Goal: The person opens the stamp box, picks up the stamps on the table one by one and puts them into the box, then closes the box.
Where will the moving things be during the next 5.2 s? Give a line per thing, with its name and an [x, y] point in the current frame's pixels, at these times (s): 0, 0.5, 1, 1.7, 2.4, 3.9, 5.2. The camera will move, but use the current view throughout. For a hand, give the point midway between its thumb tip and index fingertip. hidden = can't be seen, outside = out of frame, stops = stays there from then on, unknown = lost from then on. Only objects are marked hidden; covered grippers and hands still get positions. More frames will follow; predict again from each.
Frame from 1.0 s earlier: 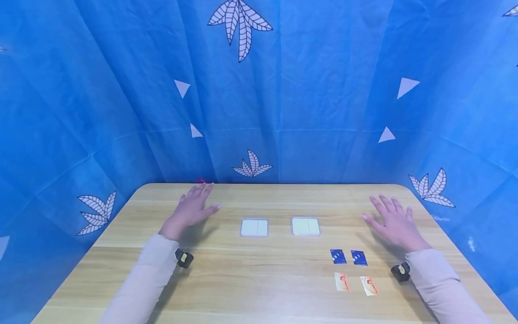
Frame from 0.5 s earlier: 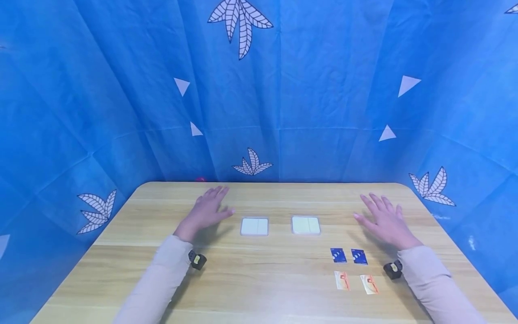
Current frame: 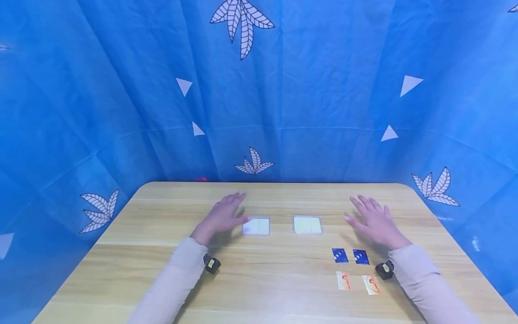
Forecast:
left hand: [244, 205] [258, 208] [270, 211] [285, 218] [292, 221] stops
right hand: [347, 207] [336, 210] [327, 213] [314, 216] [307, 223] [307, 227] [306, 227]

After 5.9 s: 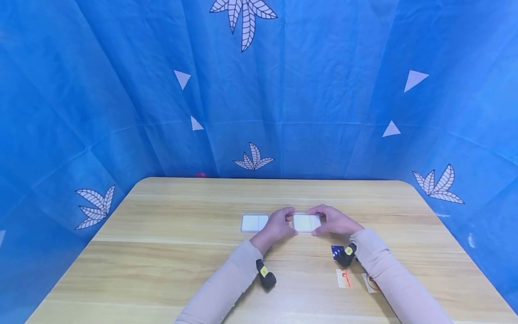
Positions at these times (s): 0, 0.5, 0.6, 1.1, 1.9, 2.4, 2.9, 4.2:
clear plastic box lid: [307, 221] [307, 222] [307, 222] [308, 221] [312, 215] [318, 209] [323, 205] [326, 205]
right hand: [307, 224] [307, 224] [308, 224] [309, 224] [315, 215] [320, 208] [325, 206] [329, 204]

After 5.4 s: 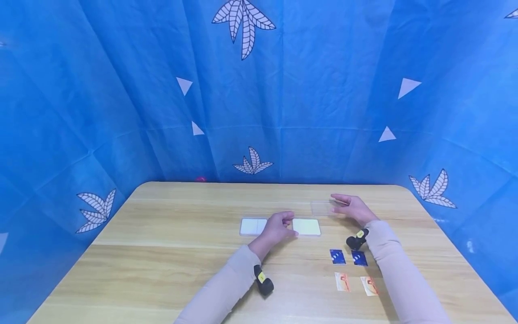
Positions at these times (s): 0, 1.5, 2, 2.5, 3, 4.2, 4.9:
left hand: [293, 224] [250, 217] [240, 220] [239, 223] stops
right hand: [329, 203] [286, 213] [272, 217] [260, 222] [257, 224] [256, 228] [255, 228]

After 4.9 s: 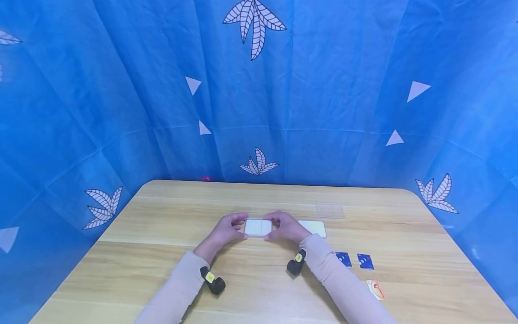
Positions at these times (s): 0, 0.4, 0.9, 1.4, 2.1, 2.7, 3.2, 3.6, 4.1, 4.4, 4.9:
clear plastic box lid: [258, 227] [258, 228] [259, 227] [258, 227] [259, 224] [261, 217] [265, 208] stops
right hand: [261, 229] [261, 230] [260, 230] [260, 230] [262, 226] [266, 217] [270, 207] stops

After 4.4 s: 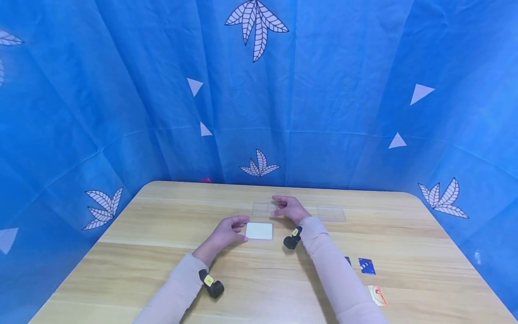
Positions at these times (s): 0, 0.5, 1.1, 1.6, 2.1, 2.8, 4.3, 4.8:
right hand: [269, 206] [269, 206] [269, 206] [272, 205] [281, 202] [299, 209] [359, 247] [369, 257]

